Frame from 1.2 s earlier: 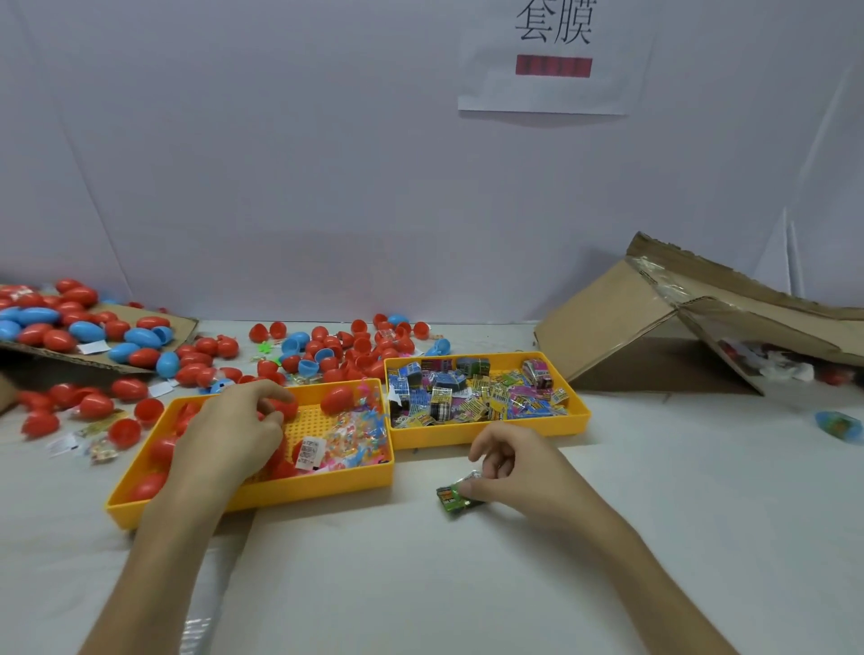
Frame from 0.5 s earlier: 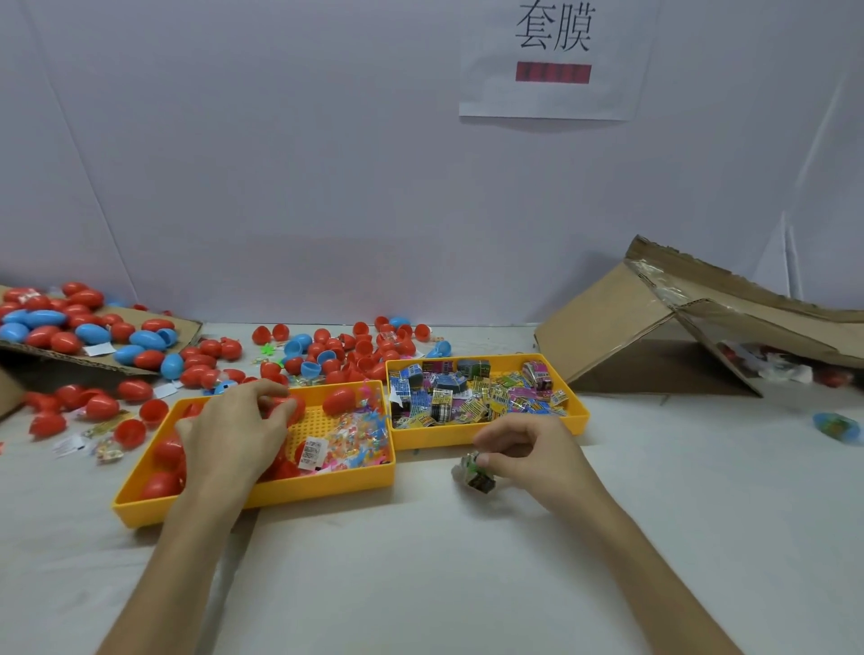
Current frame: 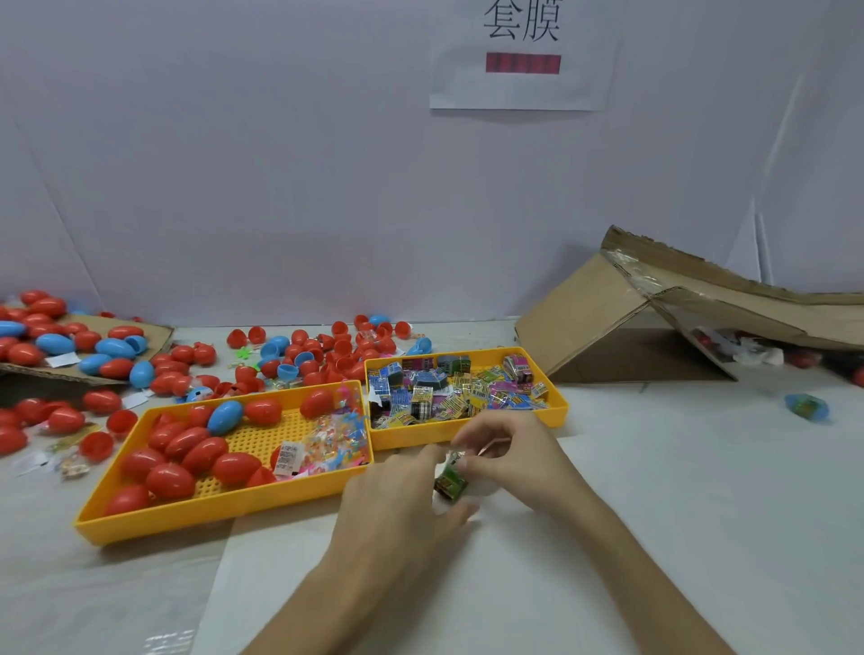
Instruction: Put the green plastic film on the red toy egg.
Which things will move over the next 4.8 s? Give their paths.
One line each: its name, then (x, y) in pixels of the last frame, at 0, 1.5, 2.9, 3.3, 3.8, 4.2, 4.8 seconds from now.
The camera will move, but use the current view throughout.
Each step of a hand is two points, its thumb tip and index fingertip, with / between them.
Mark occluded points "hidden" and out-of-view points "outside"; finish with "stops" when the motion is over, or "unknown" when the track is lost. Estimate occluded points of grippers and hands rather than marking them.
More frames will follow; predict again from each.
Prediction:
red toy egg: hidden (406, 476) (398, 418) (386, 391) (396, 395) (420, 409) (420, 412)
green plastic film sleeve: hidden (448, 440) (456, 407) (459, 389) (457, 393) (456, 397) (452, 403)
left hand: (481, 491)/(448, 453) (437, 423)/(442, 448) (395, 404)/(418, 381) (377, 386)/(394, 362) (390, 391)/(414, 384) (406, 393)/(434, 395) (406, 395)/(439, 393)
right hand: (457, 464)/(452, 448) (455, 430)/(455, 435) (467, 408)/(455, 389) (481, 403)/(460, 380) (478, 405)/(457, 382) (478, 406)/(456, 386) (477, 405)/(452, 392)

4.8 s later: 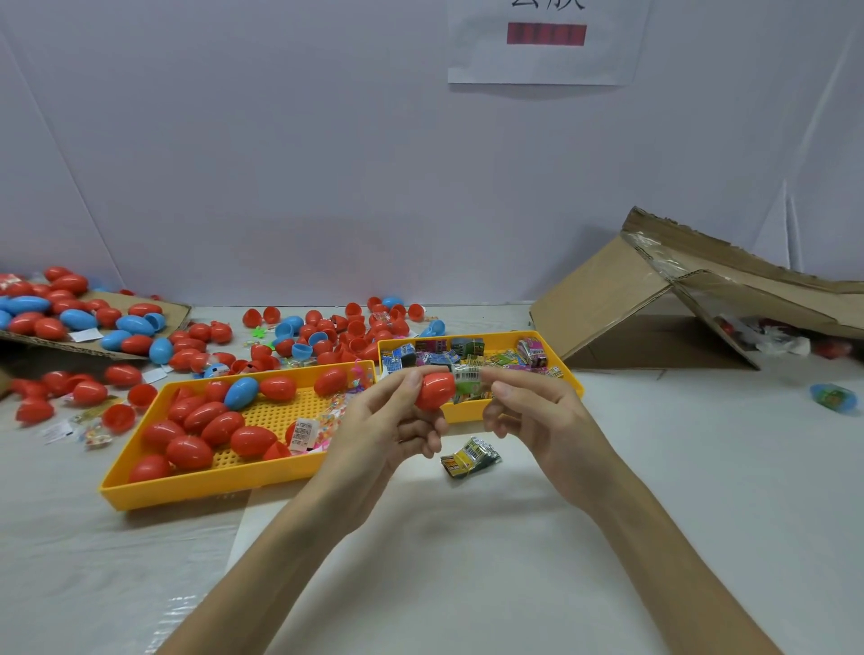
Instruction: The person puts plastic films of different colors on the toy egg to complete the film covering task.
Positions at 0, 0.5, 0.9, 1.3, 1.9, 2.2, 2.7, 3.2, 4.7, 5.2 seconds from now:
red toy egg: (435, 390) (444, 399) (452, 401) (444, 404) (442, 409) (440, 411) (441, 419) (448, 414) hidden hidden
green plastic film sleeve: (467, 382) (466, 389) (471, 391) (462, 393) (457, 405) (456, 407) (457, 409) (464, 414) (462, 412) (467, 399)
left hand: (420, 373)/(453, 371) (437, 381)/(457, 383) (444, 389)/(453, 371) (440, 385)/(456, 386) (437, 383)/(454, 384) (439, 385)/(454, 387) (441, 389)/(453, 393) (442, 391)/(464, 390) (450, 343)/(452, 333) (458, 403)/(466, 401)
right hand: (492, 385)/(467, 371) (473, 403)/(475, 389) (484, 398)/(482, 389) (466, 402)/(472, 378) (465, 405)/(463, 395) (462, 408)/(461, 396) (465, 406)/(462, 395) (464, 404)/(464, 395) (478, 401)/(477, 395) (478, 400)/(480, 392)

